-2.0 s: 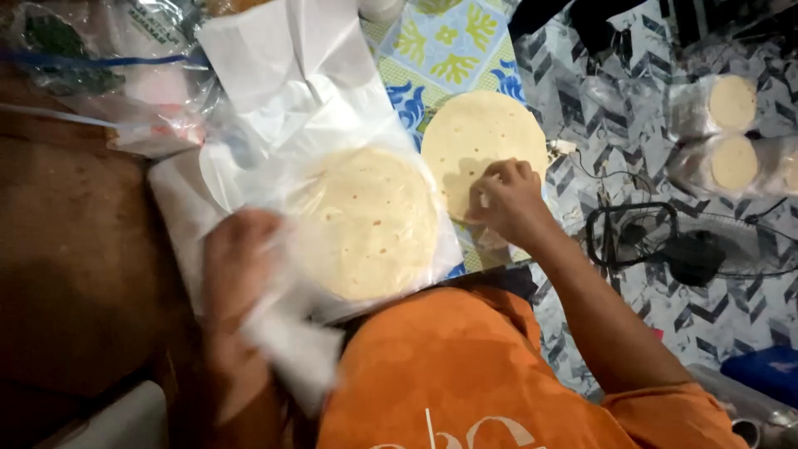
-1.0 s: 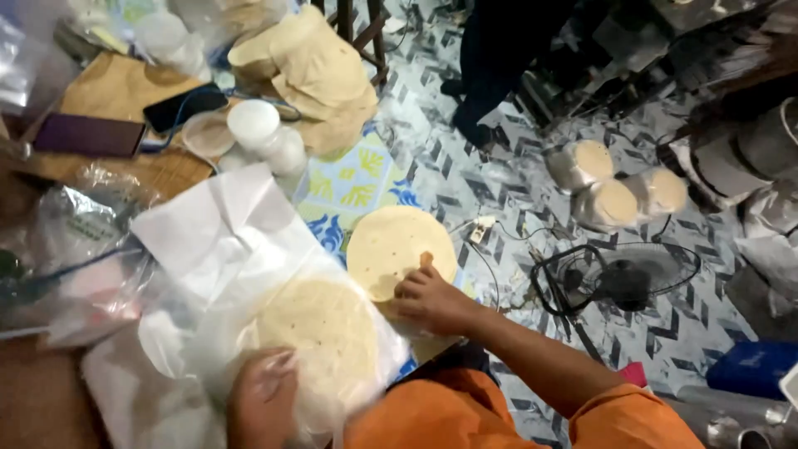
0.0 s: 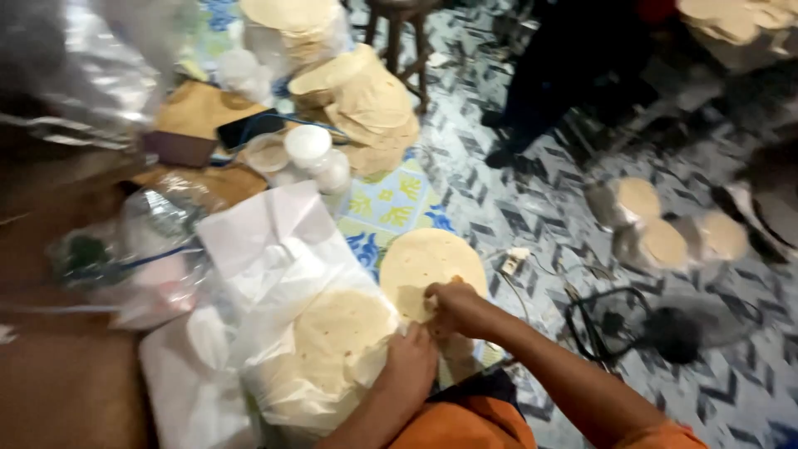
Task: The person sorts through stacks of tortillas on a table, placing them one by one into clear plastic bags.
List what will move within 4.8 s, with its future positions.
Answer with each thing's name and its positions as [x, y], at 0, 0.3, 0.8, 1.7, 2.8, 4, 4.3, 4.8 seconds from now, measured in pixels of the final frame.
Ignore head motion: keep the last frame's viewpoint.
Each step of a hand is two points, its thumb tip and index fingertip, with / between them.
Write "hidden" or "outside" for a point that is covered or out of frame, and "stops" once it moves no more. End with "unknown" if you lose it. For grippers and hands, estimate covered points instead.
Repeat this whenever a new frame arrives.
pale tortilla: [431, 272] [446, 246] [489, 253] [323, 377] [316, 376] stops
tortilla with small brown spots: hidden [412, 294] [412, 294] [412, 294] [412, 294] [409, 284] [412, 284] [407, 329]
clear plastic sheet: [322, 384] [331, 391] [326, 424] outside [313, 386] [327, 371] stops
left hand: [427, 356]/[425, 345] [428, 357]/[426, 347] [283, 406]/[264, 375] [283, 429]/[262, 414] [233, 396]/[207, 407] [372, 389]/[339, 344] [377, 395]/[346, 347] [302, 392]/[278, 360]
right hand: [440, 331]/[431, 300] [481, 214]/[483, 209] [492, 212]/[481, 200] [353, 329]/[356, 314] [364, 340]/[362, 310] [415, 279]/[434, 247] [415, 280]/[431, 244] [414, 321]/[413, 290]

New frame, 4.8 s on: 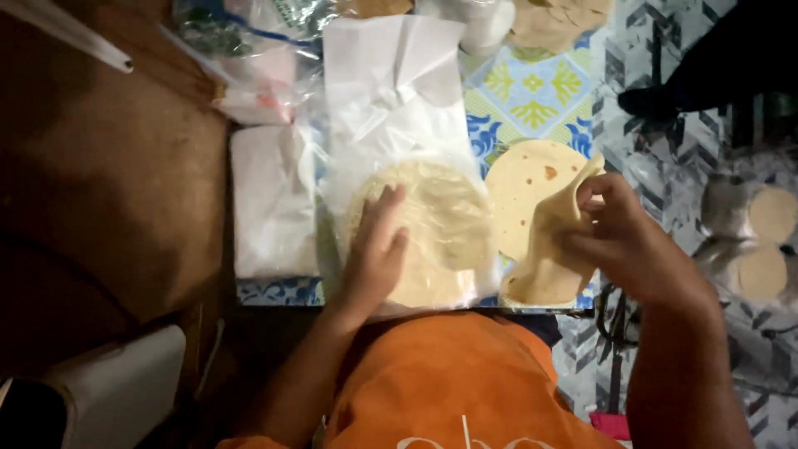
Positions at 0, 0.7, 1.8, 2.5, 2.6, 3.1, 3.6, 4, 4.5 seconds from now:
tortilla with small brown spots: [555, 243] [414, 230] stops
clear plastic sheet: hidden hidden [397, 163] [407, 222] [407, 224] [407, 224] [417, 230] [424, 232] [405, 239]
clear plastic sheet: hidden hidden hidden hidden hidden hidden hidden [352, 267] [277, 320]
left hand: [406, 237]/[402, 195] [339, 218]/[332, 214] [326, 233]/[312, 228] [364, 305]/[369, 306] [365, 304]/[370, 309] [448, 234]/[431, 240] [463, 216]/[445, 222] [308, 244]/[308, 222] [292, 250]/[275, 271]
right hand: [559, 239]/[578, 208] [462, 233]/[459, 216] [443, 221]/[449, 199] [477, 226]/[488, 223] [478, 226]/[488, 222] [459, 242]/[454, 235] [475, 234]/[472, 200] [467, 234]/[463, 202] [444, 218]/[450, 187]

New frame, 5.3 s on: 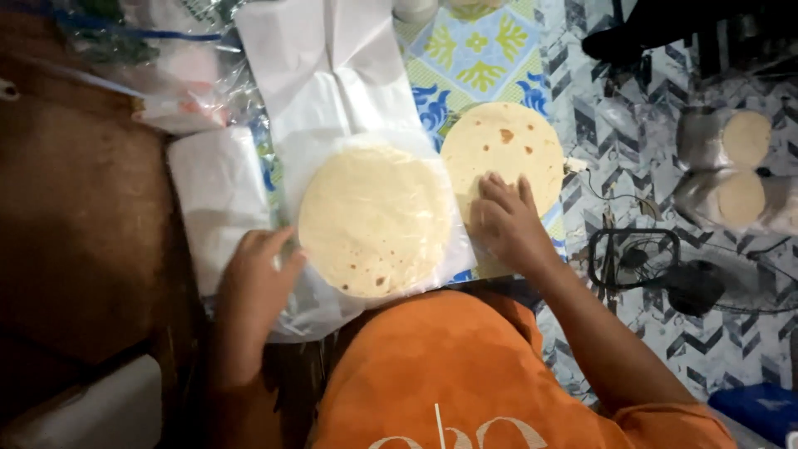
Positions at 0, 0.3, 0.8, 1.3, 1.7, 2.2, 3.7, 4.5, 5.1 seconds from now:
tortilla with large brown spots: [503, 162] [503, 162] [503, 162] [503, 162] [508, 165] [540, 151] [377, 216] stops
clear plastic sheet: [305, 306] [363, 263] [367, 249] [371, 247] [370, 249] [373, 253] [362, 266] [389, 221] [374, 216]
left hand: [312, 256]/[294, 224] [387, 219]/[384, 202] [415, 208]/[411, 201] [414, 206]/[409, 200] [411, 208]/[407, 203] [407, 211]/[403, 206] [289, 218]/[272, 190] [318, 212]/[306, 220] [293, 213]/[283, 221]
right hand: [472, 235]/[473, 202] [478, 230]/[477, 217] [483, 225]/[483, 220] [483, 228]/[484, 223] [524, 173]/[529, 167] [568, 137]/[568, 131] [386, 264]/[377, 264] [473, 158]/[452, 137] [439, 211]/[426, 182]

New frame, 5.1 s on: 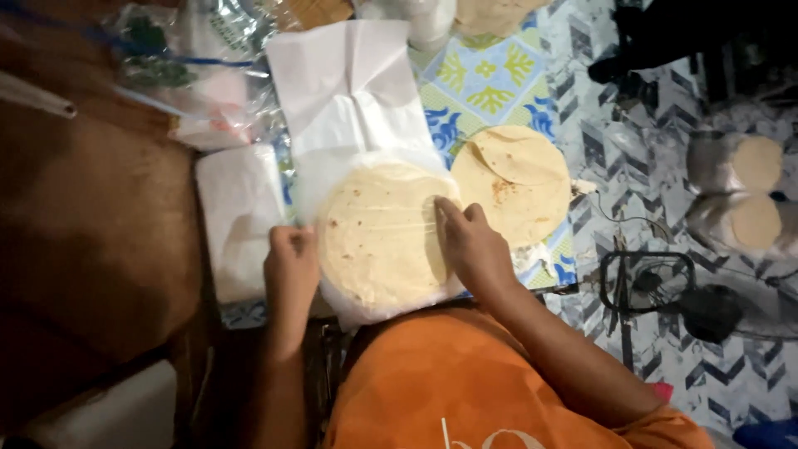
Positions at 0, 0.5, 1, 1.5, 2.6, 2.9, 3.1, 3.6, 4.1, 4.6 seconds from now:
tortilla with speckled center: [511, 185] [510, 184] [549, 201] [422, 257] [391, 229] stops
clear plastic sheet: hidden hidden hidden hidden [359, 120] [361, 114] [347, 99] [412, 164] [429, 151] [435, 161]
left hand: [307, 229]/[298, 237] [444, 250]/[430, 202] [435, 259]/[426, 209] [289, 232]/[331, 223] [345, 149]/[325, 134] [332, 116]/[329, 126] [341, 111]/[343, 127] [396, 182]/[389, 200] [438, 194]/[417, 162] [407, 185]/[405, 183]
right hand: [447, 230]/[435, 203] [498, 176]/[505, 158] [615, 188]/[617, 172] [507, 192]/[500, 195] [456, 214]/[442, 192] [466, 194]/[461, 190] [461, 163]/[424, 181] [422, 174]/[433, 182] [425, 179]/[437, 172] [437, 190]/[443, 187]

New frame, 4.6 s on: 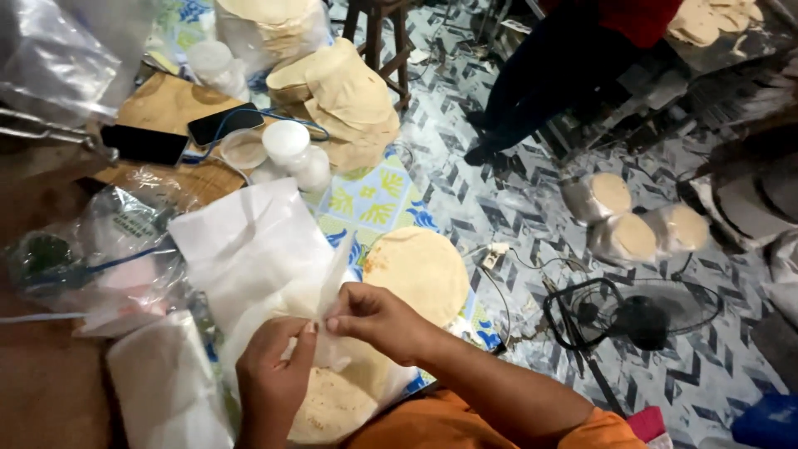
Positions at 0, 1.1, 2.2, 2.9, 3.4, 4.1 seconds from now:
tortilla with browned edge patch: [416, 277] [416, 277] [403, 274] [391, 283] [431, 326] [306, 376]
clear plastic sheet: [318, 306] [296, 374] [307, 372] [307, 372] [307, 372] hidden
clear plastic sheet: hidden outside [289, 386] [282, 398] [281, 417] outside
left hand: [306, 333]/[303, 332] [245, 420]/[246, 418] [325, 349]/[305, 333] [316, 361]/[303, 345] [297, 381]/[290, 367] [269, 437]/[256, 413]
right hand: [333, 327]/[336, 322] [338, 317]/[349, 296] [388, 238]/[389, 238] [400, 295]/[405, 307] [438, 281]/[421, 256] [340, 331]/[334, 301]

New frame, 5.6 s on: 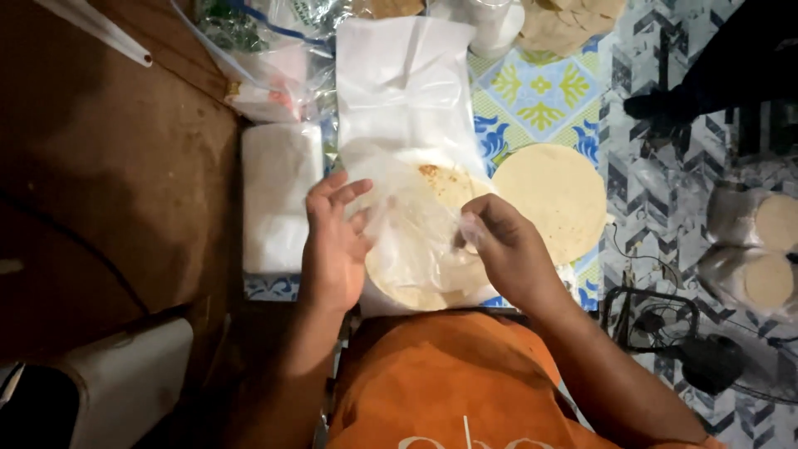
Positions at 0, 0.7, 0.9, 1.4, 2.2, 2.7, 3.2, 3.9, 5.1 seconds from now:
pale tortilla: [549, 203] [549, 203] [549, 203] [549, 203] [549, 203] [549, 203] [549, 203] [549, 203] [618, 189]
clear plastic sheet: [411, 224] [427, 207] [420, 200] [425, 226] stops
left hand: [345, 202]/[343, 174] [357, 214]/[357, 217] [350, 214]/[345, 217] [367, 217]/[342, 204] [451, 226]/[443, 179] [457, 227]/[437, 173] [465, 219]/[451, 175] [460, 243]/[456, 208] [458, 278]/[446, 227]
right hand: [460, 226]/[454, 224] [555, 181]/[507, 176] [519, 202]/[521, 198] [497, 226]/[510, 200] [492, 254]/[474, 213] [509, 252]/[513, 233] [500, 254]/[507, 214] [515, 256]/[511, 238] [671, 170]/[666, 154]

